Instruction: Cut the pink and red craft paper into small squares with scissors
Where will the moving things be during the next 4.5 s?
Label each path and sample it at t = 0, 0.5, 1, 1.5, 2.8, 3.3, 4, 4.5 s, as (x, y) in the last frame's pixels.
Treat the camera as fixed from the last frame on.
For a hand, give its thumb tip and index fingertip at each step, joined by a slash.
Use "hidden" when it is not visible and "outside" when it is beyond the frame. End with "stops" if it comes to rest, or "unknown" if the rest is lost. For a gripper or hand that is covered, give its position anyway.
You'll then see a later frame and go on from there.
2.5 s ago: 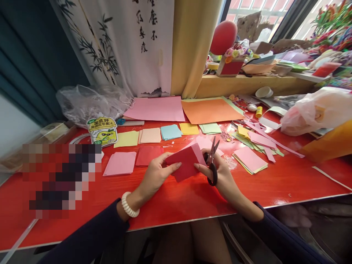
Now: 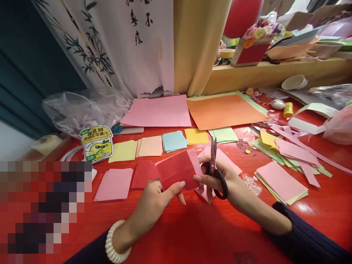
black-handled scissors: (214, 170) (217, 166) (216, 170) (209, 182) (207, 187) (206, 185) (206, 188) (208, 181)
red paper square: (178, 172) (179, 172) (177, 173) (175, 189) (173, 193) (175, 188) (175, 189) (174, 194)
small pink paper sheet: (194, 162) (195, 161) (197, 166) (193, 188) (193, 187) (195, 186) (195, 186) (194, 189)
left hand: (185, 182)/(182, 204) (185, 183)/(180, 204) (179, 181)/(176, 183) (176, 193)/(174, 179) (173, 190)/(166, 191) (173, 193)/(169, 190) (173, 194)/(171, 190) (173, 190)/(166, 186)
right hand: (195, 177)/(197, 167) (199, 172)/(202, 164) (196, 177)/(199, 166) (192, 186)/(194, 181) (190, 191)/(192, 182) (188, 192)/(189, 181) (189, 193)/(190, 181) (189, 193)/(193, 178)

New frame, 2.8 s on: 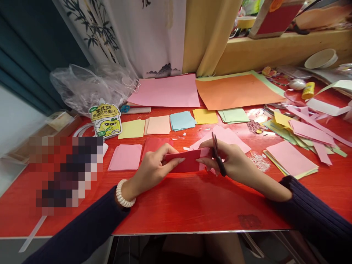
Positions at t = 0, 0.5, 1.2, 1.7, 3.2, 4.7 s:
black-handled scissors: (217, 156) (215, 155) (215, 158) (219, 150) (224, 145) (214, 161)
red paper square: (183, 161) (184, 158) (184, 159) (183, 162) (174, 146) (183, 162)
small pink paper sheet: (203, 156) (204, 155) (205, 156) (204, 158) (195, 156) (204, 157)
left hand: (182, 159)/(175, 160) (182, 162)/(179, 160) (182, 163)/(180, 159) (183, 158)/(176, 156) (160, 133)/(161, 145) (181, 162)/(180, 153)
right hand: (199, 160)/(201, 153) (198, 161)/(198, 152) (198, 162)/(199, 153) (198, 160)/(203, 149) (200, 151)/(210, 144) (196, 165)/(200, 155)

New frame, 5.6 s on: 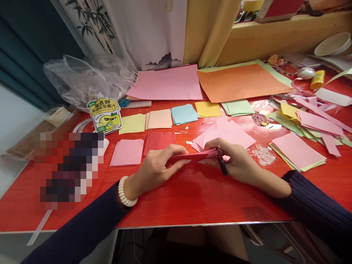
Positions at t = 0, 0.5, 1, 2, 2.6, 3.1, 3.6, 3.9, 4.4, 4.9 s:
black-handled scissors: (221, 159) (221, 159) (227, 143) (213, 160) (212, 161) (211, 160) (210, 160) stops
red paper square: (188, 156) (188, 156) (191, 154) (164, 134) (167, 136) stops
small pink paper sheet: (209, 153) (210, 154) (214, 152) (183, 120) (186, 123) stops
left hand: (187, 161)/(185, 155) (187, 161)/(184, 158) (194, 161)/(193, 158) (177, 141)/(176, 147) (179, 143)/(178, 155) stops
right hand: (203, 159)/(207, 153) (203, 159)/(206, 154) (202, 153)/(210, 142) (194, 170)/(190, 160) (193, 169)/(188, 160) (193, 168)/(189, 160) (192, 170)/(191, 164) (193, 169)/(199, 170) (193, 168)/(207, 175) (192, 169)/(209, 176)

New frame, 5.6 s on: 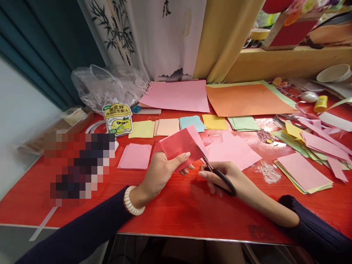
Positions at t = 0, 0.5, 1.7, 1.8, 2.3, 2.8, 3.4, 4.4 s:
black-handled scissors: (215, 173) (215, 172) (213, 170) (213, 169) (214, 169) (215, 167) stops
red paper square: (181, 149) (183, 150) (186, 154) (186, 154) (188, 155) (189, 156) (189, 157) (190, 159)
small pink paper sheet: (197, 139) (198, 140) (200, 142) (199, 142) (182, 140) (183, 141) (182, 142) (185, 144)
narrow pink paper offcut: hidden hidden hidden hidden (203, 145) (206, 146) (204, 145) (182, 139)
left hand: (191, 153)/(192, 165) (193, 155)/(193, 168) (196, 159)/(196, 174) (196, 159)/(196, 175) (197, 159)/(196, 176) (198, 162)/(196, 179) (198, 162)/(195, 180) (199, 163)/(196, 177)
right hand: (197, 174)/(211, 186) (198, 172)/(210, 186) (198, 172)/(206, 183) (198, 171)/(207, 184) (198, 169)/(208, 184) (199, 168)/(209, 184) (198, 168)/(209, 181) (202, 165)/(211, 181)

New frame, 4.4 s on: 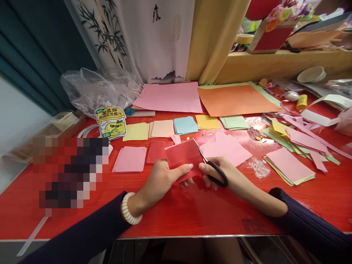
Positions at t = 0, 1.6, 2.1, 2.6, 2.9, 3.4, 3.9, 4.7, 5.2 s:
black-handled scissors: (209, 164) (193, 194) stops
red paper square: (184, 159) (156, 135) (157, 137) (171, 146) (180, 144) (159, 122) (74, 87) (159, 134) (234, 172)
small pink paper sheet: (179, 144) hidden hidden hidden hidden (192, 139) (152, 157) hidden hidden
left hand: (193, 162)/(191, 177) (164, 141)/(165, 149) (167, 141)/(167, 150) (180, 152)/(178, 165) (179, 150)/(173, 157) (152, 127)/(148, 130) (74, 101)/(79, 108) (143, 141)/(144, 142) (133, 169)/(134, 149)
right hand: (196, 164)/(206, 180) (188, 148)/(181, 150) unknown

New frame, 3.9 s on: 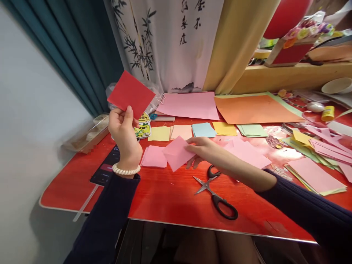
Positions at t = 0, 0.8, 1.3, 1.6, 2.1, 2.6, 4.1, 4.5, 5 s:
red paper square: (131, 95) (190, 133) (253, 172) (291, 196) stops
stack of small pink paper squares: (154, 156) (154, 156) (155, 160) (155, 160) (150, 163) (182, 142) (194, 138) (194, 137) (155, 148)
left hand: (130, 105)/(130, 110) (177, 137)/(177, 138) (157, 164)/(157, 148) (155, 159)/(156, 151) (150, 152)/(157, 151) (181, 139)/(183, 126) (184, 136)/(180, 131) (187, 139)/(186, 135) (148, 151)/(148, 147)
right hand: (184, 147)/(179, 150) (191, 133)/(193, 140) unknown

